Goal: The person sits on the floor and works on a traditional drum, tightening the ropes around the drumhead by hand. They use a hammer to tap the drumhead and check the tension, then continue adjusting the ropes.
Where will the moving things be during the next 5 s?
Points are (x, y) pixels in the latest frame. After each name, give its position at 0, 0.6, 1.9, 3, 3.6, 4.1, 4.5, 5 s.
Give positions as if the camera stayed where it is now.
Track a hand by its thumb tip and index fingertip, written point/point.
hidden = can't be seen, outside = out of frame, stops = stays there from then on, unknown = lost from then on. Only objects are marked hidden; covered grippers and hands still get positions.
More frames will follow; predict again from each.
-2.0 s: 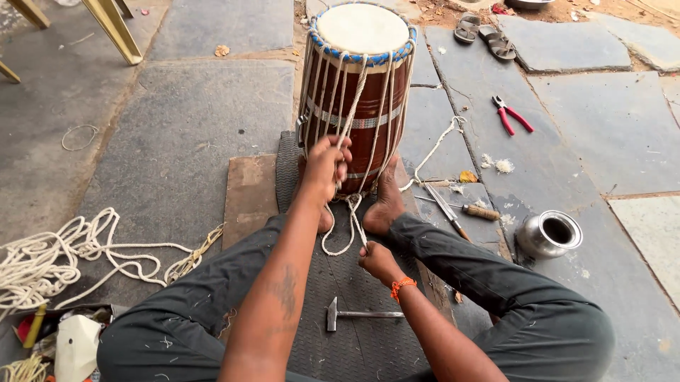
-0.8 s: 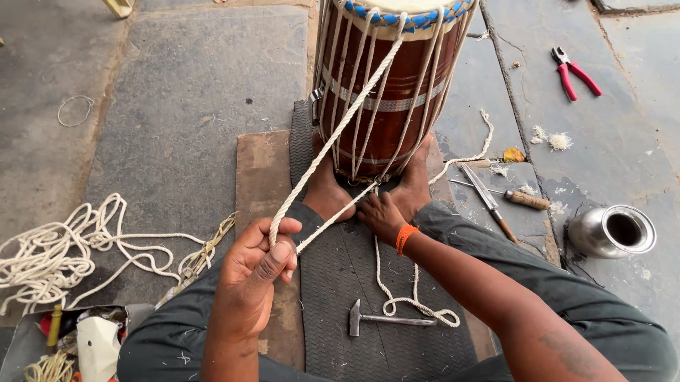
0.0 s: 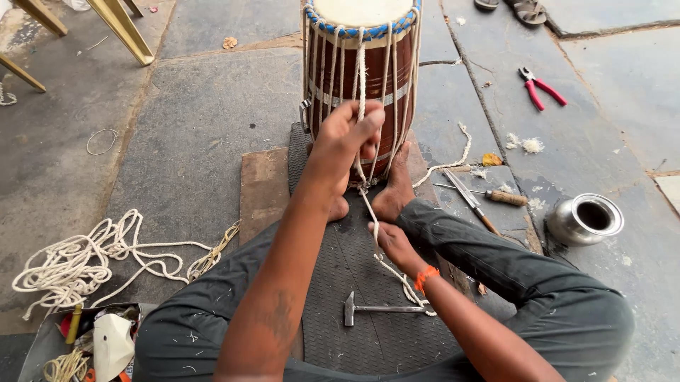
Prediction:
wooden barrel drum: (360, 80) (360, 80) (360, 80) (360, 80) (360, 80) (374, 70) (371, 68) (396, 37)
white lacing rope: (370, 212) (395, 224) (368, 208) (378, 253) (372, 248) (361, 210) stops
left hand: (376, 117)/(377, 114) (360, 116)/(375, 129) (362, 115)/(369, 105) (371, 226)/(375, 228) (351, 164)/(354, 157) outside outside (341, 38)/(333, 22)
right hand: (369, 226)/(375, 243) (382, 211)/(386, 230) (358, 87)/(357, 100) (402, 298)/(407, 321) (384, 318)/(388, 302) (392, 40)/outside (412, 24)/outside (405, 106)/(422, 34)

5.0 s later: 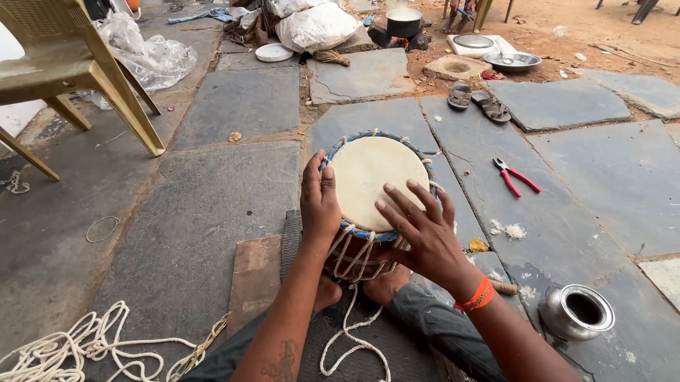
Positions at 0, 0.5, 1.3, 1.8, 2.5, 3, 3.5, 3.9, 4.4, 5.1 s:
wooden barrel drum: (372, 202) (394, 219) (360, 227) (345, 221) (353, 242) (358, 318) (307, 323) (326, 329) (410, 303) outside
left hand: (327, 170)/(321, 154) (356, 192)/(324, 164) (394, 154)/(372, 109) (450, 214)/(437, 157) (430, 198)/(420, 144) (281, 306)/(312, 277) (168, 375)/(186, 366) outside (220, 374)/(244, 349) outside/(330, 298)
right hand: (388, 249)/(399, 184) (425, 268)/(444, 190) (382, 263)/(412, 214) (386, 262)/(416, 218) (388, 270)/(419, 226) outside/(445, 335) (412, 290)/(408, 281) (426, 269)/(415, 266) (502, 305)/(481, 286) outside

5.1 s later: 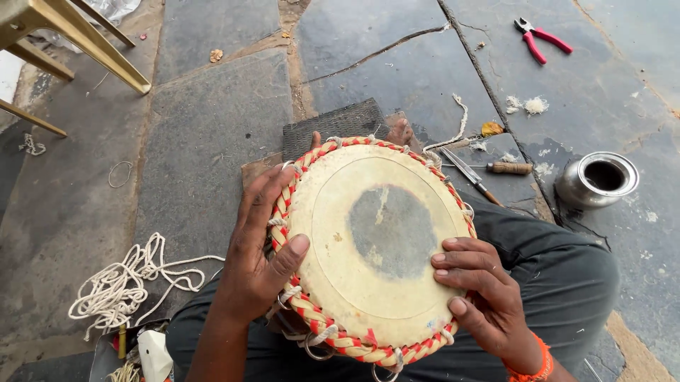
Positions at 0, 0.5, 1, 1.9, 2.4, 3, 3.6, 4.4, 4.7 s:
wooden barrel drum: (374, 244) (356, 258) (324, 246) (302, 254) (300, 257) (305, 264) (308, 262) (294, 275) (299, 288)
small metal hammer: hidden hidden hidden (573, 229) (645, 148) (419, 163) (451, 10) (282, 100) (216, 67)
left hand: (280, 250)/(273, 183) (261, 239)/(264, 190) (213, 231)/(221, 185) (195, 229)/(208, 196) (197, 235)/(206, 202) (199, 244)/(208, 207) (205, 254)/(215, 217) (208, 262)/(209, 222) (197, 251)/(218, 235)
right hand: (459, 303)/(445, 265) (474, 266)/(480, 251) (413, 312)/(396, 295) (569, 274)/(543, 260) (595, 212)/(566, 213) (435, 179)/(427, 151) (419, 100)/(404, 81) (301, 158)/(284, 131) (192, 175)/(171, 136)

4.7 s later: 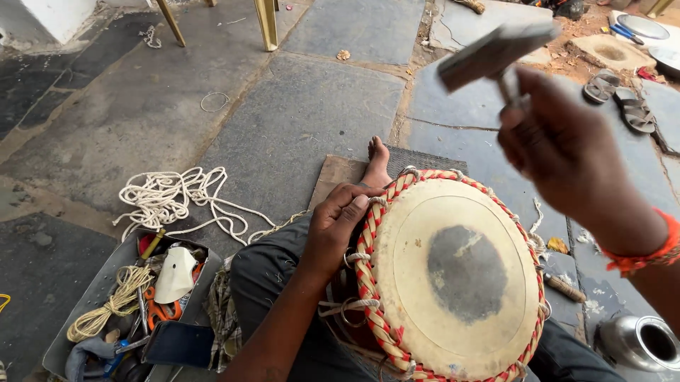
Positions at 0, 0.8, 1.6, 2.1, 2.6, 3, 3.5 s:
wooden barrel drum: (441, 276) (432, 266) (423, 258) (420, 260) (414, 261) (421, 259) (428, 266)
small metal hammer: (503, 69) (432, 339) outside outside (548, 221) (532, 167) (482, 371)
left hand: (363, 198)/(379, 196) (356, 184)/(370, 185) (348, 183)/(361, 183) (348, 183)/(360, 182) (340, 187)/(352, 186) (343, 183)/(356, 184) (355, 195)/(358, 187)
right hand: (463, 138)/(448, 100) outside/(463, 333) outside outside/(668, 306) (573, 238)/(561, 210) (548, 198)/(531, 184) (474, 306)/(485, 270)

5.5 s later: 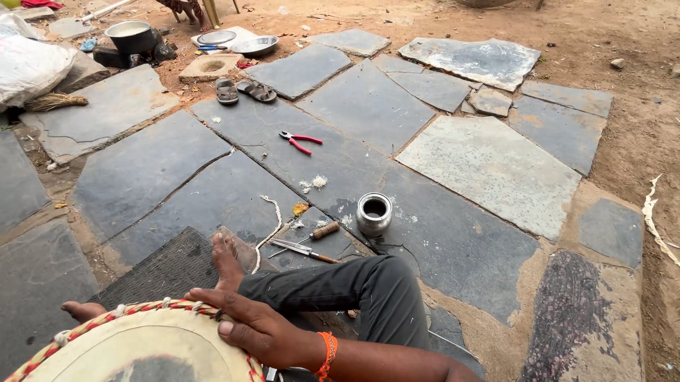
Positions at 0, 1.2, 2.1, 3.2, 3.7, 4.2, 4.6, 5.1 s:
wooden barrel drum: (138, 348) outside outside (234, 312) (231, 317) (234, 306) (210, 277) (144, 259)
left hand: (105, 366)/(97, 329) outside outside/(60, 348) (75, 380)/(63, 367) (100, 370)/outside outside outside outside
right hand: (223, 327)/(197, 293) outside/(255, 315) (275, 318)/(267, 256) (293, 238)/(285, 223) (257, 238)/(246, 218) (275, 241)/(262, 223) (266, 212)/(256, 199) (162, 154)/(156, 152)

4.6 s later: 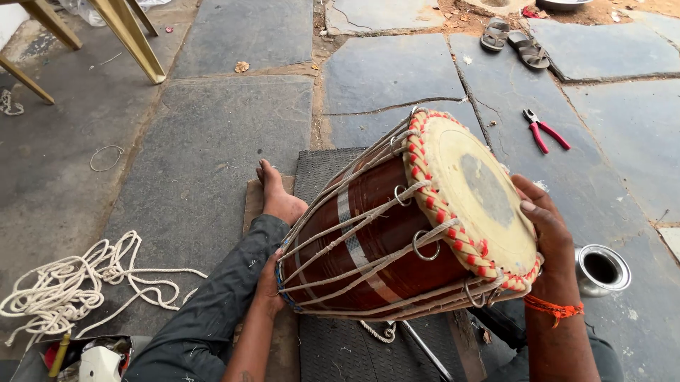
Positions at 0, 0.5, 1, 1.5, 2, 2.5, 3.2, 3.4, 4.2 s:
wooden barrel drum: (409, 218) (374, 164) (366, 157) (322, 185) (326, 171) (352, 141) (367, 141) (367, 146) (372, 136)
left hand: (277, 249)/(289, 249) (276, 231)/(285, 226) (274, 230)/(291, 220) (242, 183)/(222, 160) (312, 89)/(281, 95) (326, 65)/(327, 71) (325, 66)/(323, 90) (331, 62)/(329, 83) (416, 144)/(404, 85)
right hand: (527, 207)/(515, 182) (477, 85)/(461, 76) (449, 117)/(439, 96) (434, 139)/(411, 133) (404, 154)/(399, 154) (374, 202)/(370, 130) (433, 184)/(440, 107) (394, 221)/(409, 139) (392, 187)/(448, 116)

